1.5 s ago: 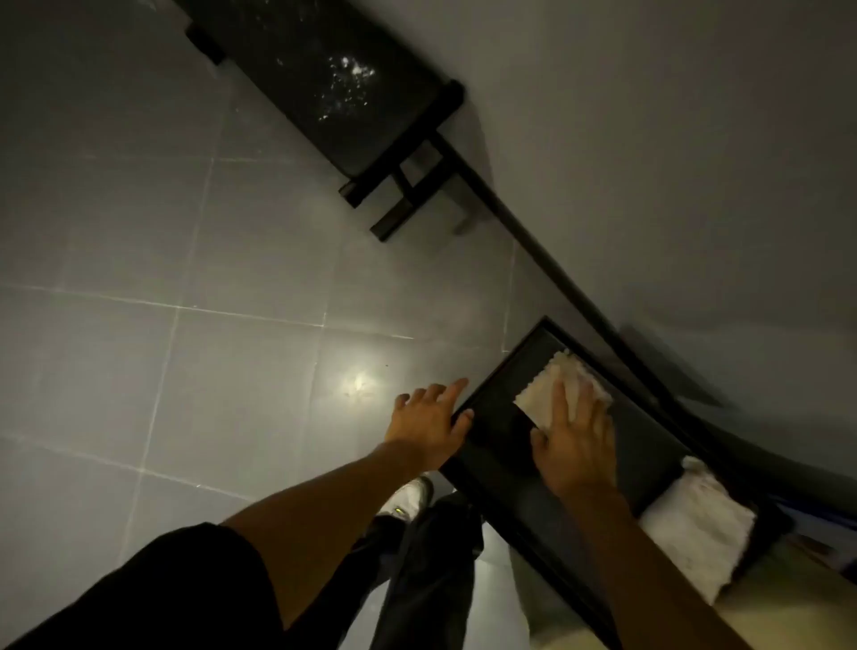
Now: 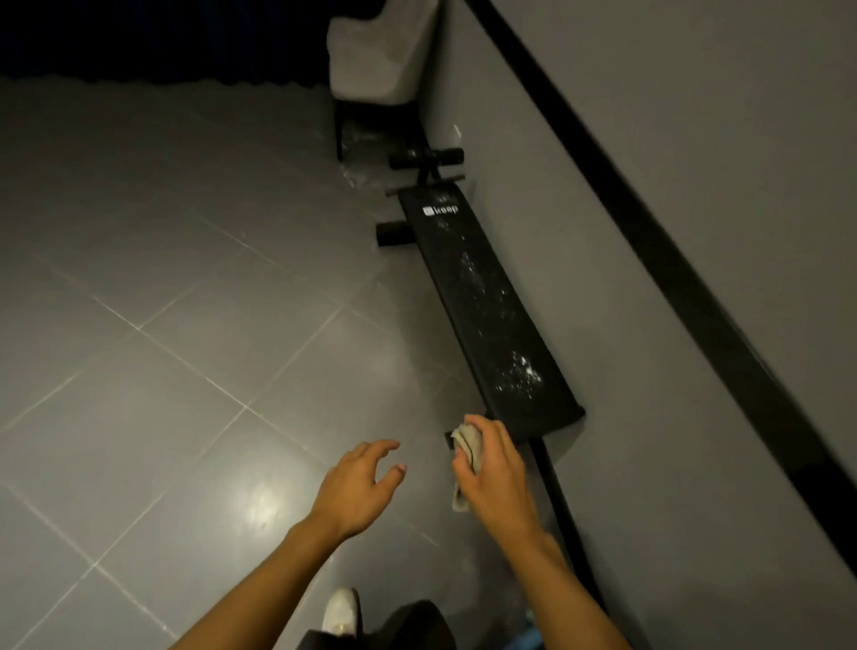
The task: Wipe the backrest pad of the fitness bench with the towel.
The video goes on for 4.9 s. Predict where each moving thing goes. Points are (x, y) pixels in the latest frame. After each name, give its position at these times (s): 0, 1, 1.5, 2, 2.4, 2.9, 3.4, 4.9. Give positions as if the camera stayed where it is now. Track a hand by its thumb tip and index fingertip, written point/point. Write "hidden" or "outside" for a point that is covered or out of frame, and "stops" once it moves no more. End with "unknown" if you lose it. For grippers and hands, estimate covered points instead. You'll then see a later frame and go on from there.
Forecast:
small beige towel: (466, 458) (406, 175) (412, 115) (422, 134) (413, 157) (418, 160) (412, 163) (414, 151)
left hand: (401, 462)/(396, 439) (363, 150)/(358, 159) (381, 117)/(384, 120) (396, 130)/(400, 129) (403, 156)/(414, 150) (407, 169)/(422, 155) (406, 167)/(421, 154) (399, 167)/(414, 149)
right hand: (458, 454)/(465, 421) (401, 172)/(403, 162) (406, 125)/(412, 113) (418, 133)/(428, 133) (410, 158)/(417, 155) (417, 159)/(421, 158) (410, 161)/(413, 159) (411, 151)/(413, 148)

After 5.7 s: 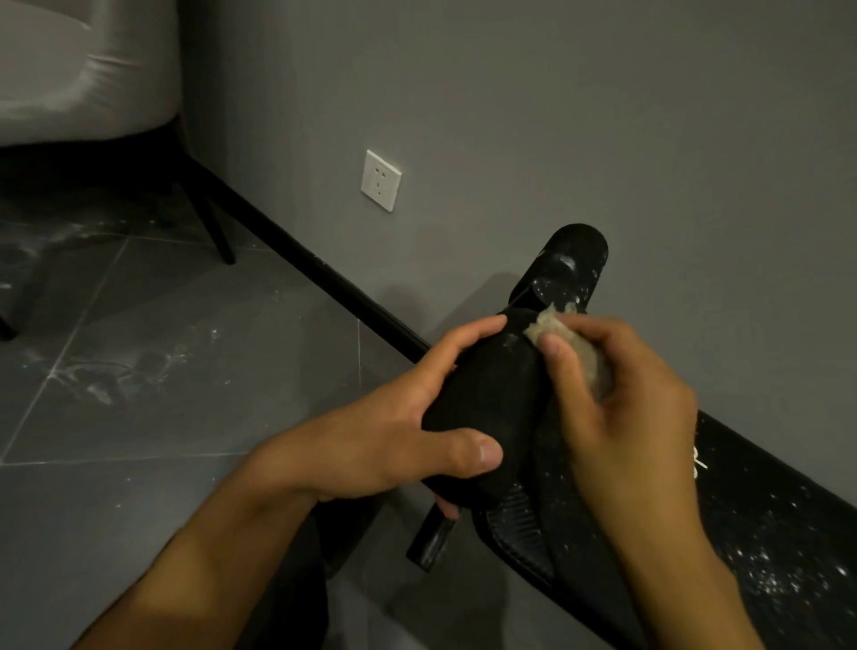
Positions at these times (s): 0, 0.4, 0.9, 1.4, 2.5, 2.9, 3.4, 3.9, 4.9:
small beige towel: (573, 348) (564, 334) (557, 392) (550, 402) (562, 379) (552, 410) (535, 461) (550, 399) (564, 375)
left hand: (500, 453)/(512, 314) (498, 453)/(506, 308) (528, 484)/(518, 309) (483, 450)/(506, 318) (475, 444)/(508, 321) (503, 490)/(495, 313) (474, 476)/(492, 320) (475, 461)/(494, 322) (471, 450)/(490, 325)
right hand: (551, 343)/(544, 325) (540, 329)/(530, 318) (526, 382)/(512, 366) (520, 397)/(507, 374) (541, 369)/(535, 352) (525, 402)/(513, 380) (497, 450)/(490, 428) (516, 392)/(512, 377) (539, 365)/(528, 353)

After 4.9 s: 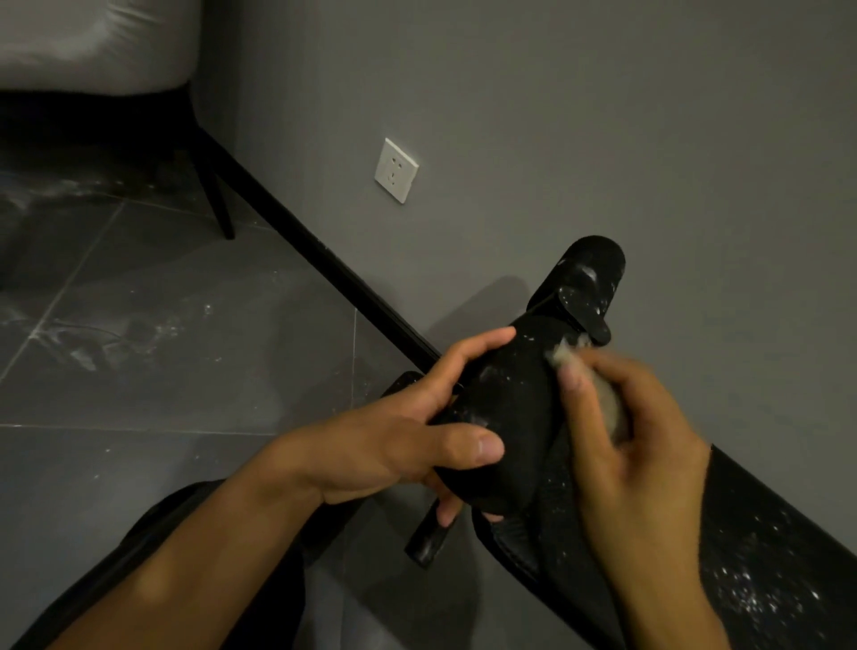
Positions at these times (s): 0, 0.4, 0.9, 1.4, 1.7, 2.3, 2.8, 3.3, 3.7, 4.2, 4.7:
small beige towel: (593, 386) (593, 381) (571, 418) (579, 382) (576, 409) (580, 371) (593, 392) (585, 408) (576, 435) (566, 477) (578, 402)
left hand: (499, 453)/(522, 329) (500, 453)/(522, 329) (514, 463)/(525, 330) (514, 476)/(517, 332) (523, 484)/(524, 328) (524, 480)/(523, 329) (513, 482)/(521, 331) (514, 473)/(520, 329) (513, 473)/(519, 330) (509, 474)/(514, 333) (506, 475)/(515, 333)
right hand: (568, 374)/(557, 361) (569, 367)/(557, 355) (539, 405)/(527, 392) (543, 368)/(534, 363) (545, 395)/(527, 387) (550, 363)/(540, 354) (559, 380)/(550, 368) (564, 398)/(555, 379) (557, 419)/(540, 405) (537, 457)/(526, 441) (554, 387)/(547, 375)

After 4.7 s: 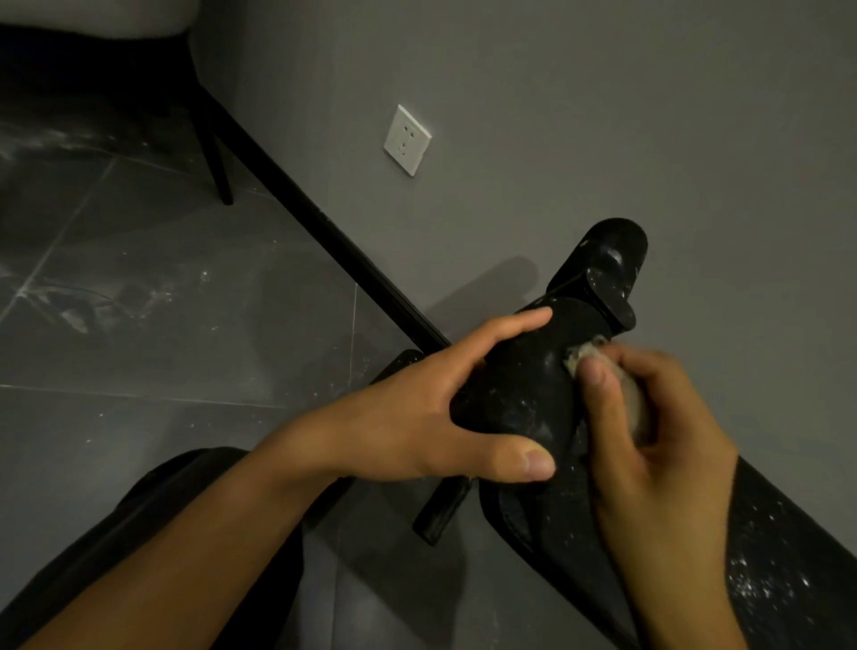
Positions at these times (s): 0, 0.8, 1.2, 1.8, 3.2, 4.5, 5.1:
small beige towel: (613, 386) (602, 409) (601, 439) (600, 410) (567, 432) (599, 461) (606, 439)
left hand: (529, 457)/(541, 312) (540, 453)/(542, 310) (534, 454)/(537, 311) (527, 460)/(536, 315) (481, 423)/(538, 334) (498, 420)/(537, 329) (513, 413)/(546, 335)
right hand: (588, 368)/(580, 356) (577, 397)/(565, 383) (573, 417)/(562, 404) (575, 403)/(564, 387) (536, 462)/(545, 433) (563, 460)/(571, 435) (572, 426)/(572, 413)

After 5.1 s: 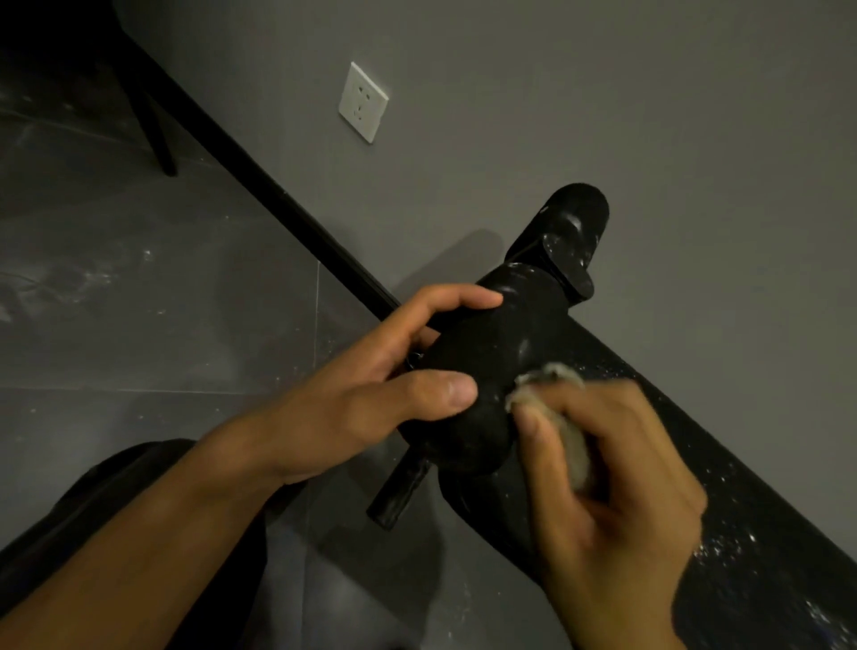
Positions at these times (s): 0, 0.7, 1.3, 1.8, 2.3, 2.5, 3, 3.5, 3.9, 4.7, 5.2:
small beige towel: (556, 415) (552, 396) (583, 334) (564, 414) (544, 385) (546, 373) (576, 335) (547, 454) (558, 375) (579, 311) (586, 272)
left hand: (458, 391)/(497, 305) (462, 401)/(495, 300) (480, 414)/(494, 300) (475, 417)/(490, 302) (476, 419)/(491, 304) (481, 411)/(489, 299) (477, 444)/(491, 297) (479, 475)/(505, 298) (473, 446)/(499, 301) (466, 396)/(493, 293) (480, 406)/(496, 285)
right hand: (521, 403)/(521, 388) (529, 393)/(521, 372) (554, 332)/(544, 312) (521, 387)/(511, 374) (500, 367)/(492, 356) (508, 368)/(495, 353) (541, 320)/(534, 302) (510, 431)/(500, 417) (517, 370)/(505, 356) (544, 302)/(534, 294) (561, 274)/(552, 258)

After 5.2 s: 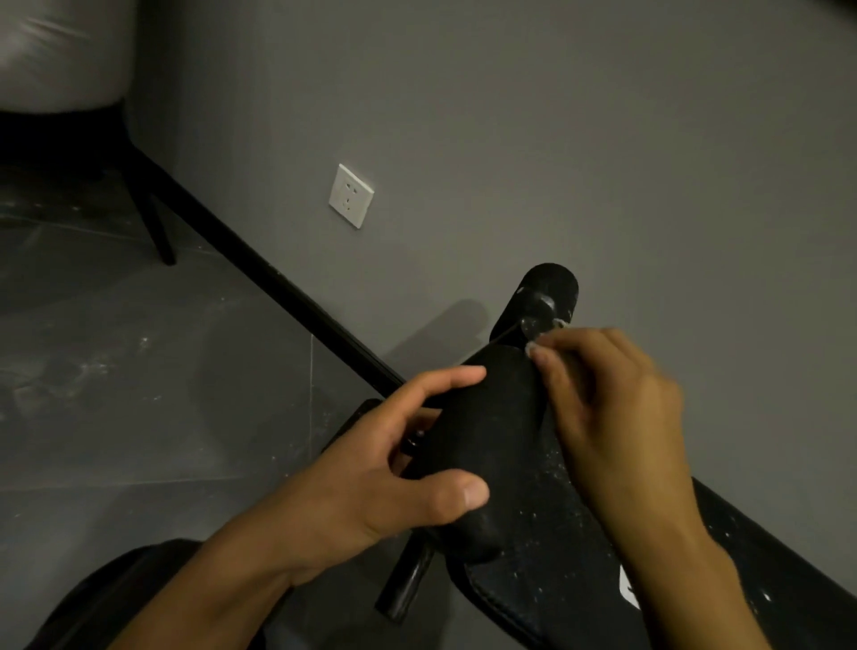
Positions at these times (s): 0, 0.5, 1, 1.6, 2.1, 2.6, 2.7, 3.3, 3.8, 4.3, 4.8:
small beige towel: (562, 355) (551, 413) (548, 369) (541, 417) (515, 440) (541, 522) (517, 501) (506, 495) (504, 477) (526, 404) (507, 437)
left hand: (481, 494)/(484, 373) (479, 498)/(476, 377) (478, 495)/(476, 375) (472, 510)/(478, 380) (445, 494)/(477, 385) (444, 492)/(476, 384) (438, 489)/(476, 383) (422, 478)/(476, 382) (435, 473)/(479, 377) (443, 475)/(472, 379) (466, 465)/(480, 381)
right hand: (541, 359)/(532, 343) (533, 416)/(518, 408) (543, 390)/(528, 374) (519, 427)/(505, 419) (493, 458)/(478, 442) (496, 540)/(482, 519) (472, 526)/(460, 501) (446, 526)/(436, 501) (463, 498)/(462, 465) (502, 400)/(495, 384) (486, 447)/(468, 436)

